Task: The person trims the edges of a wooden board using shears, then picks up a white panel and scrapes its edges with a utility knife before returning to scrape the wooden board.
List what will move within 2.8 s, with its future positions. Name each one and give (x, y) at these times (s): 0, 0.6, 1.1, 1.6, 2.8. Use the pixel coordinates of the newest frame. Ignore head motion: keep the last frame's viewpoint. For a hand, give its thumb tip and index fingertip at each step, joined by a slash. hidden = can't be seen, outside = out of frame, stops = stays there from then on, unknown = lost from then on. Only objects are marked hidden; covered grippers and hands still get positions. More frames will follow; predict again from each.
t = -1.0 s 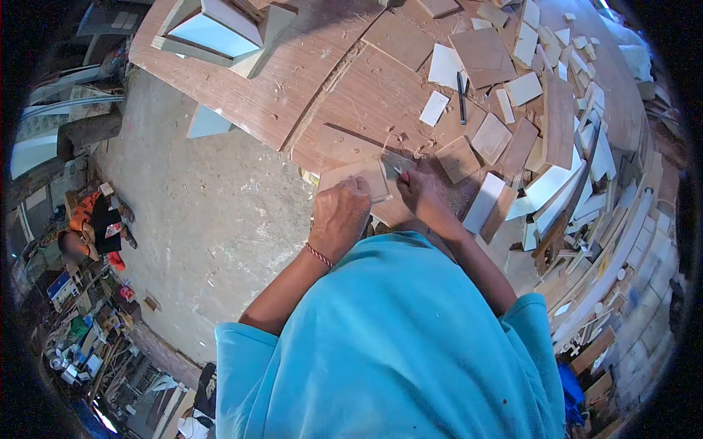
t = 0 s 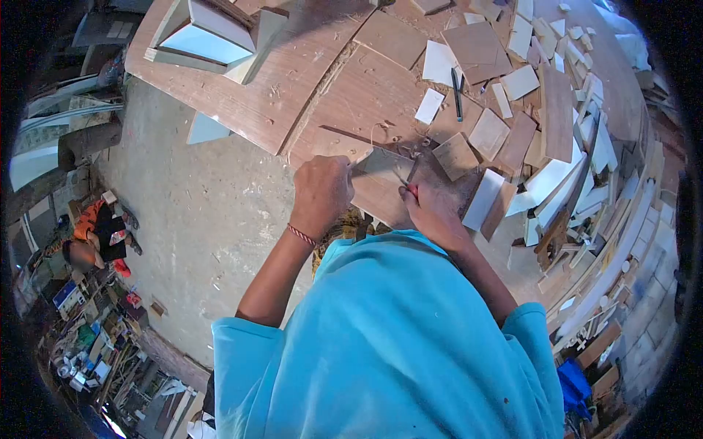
red utility knife: (410, 188) (398, 190) (400, 189) (396, 183) (390, 169)
left hand: (343, 174)/(345, 163) (354, 182)/(355, 178) (359, 185)/(365, 174) (358, 184)/(367, 170) (360, 181)/(359, 181)
right hand: (406, 191)/(414, 194) (399, 196)/(408, 194) (397, 194)/(406, 192) (396, 187)/(406, 188) (393, 176)/(399, 178)

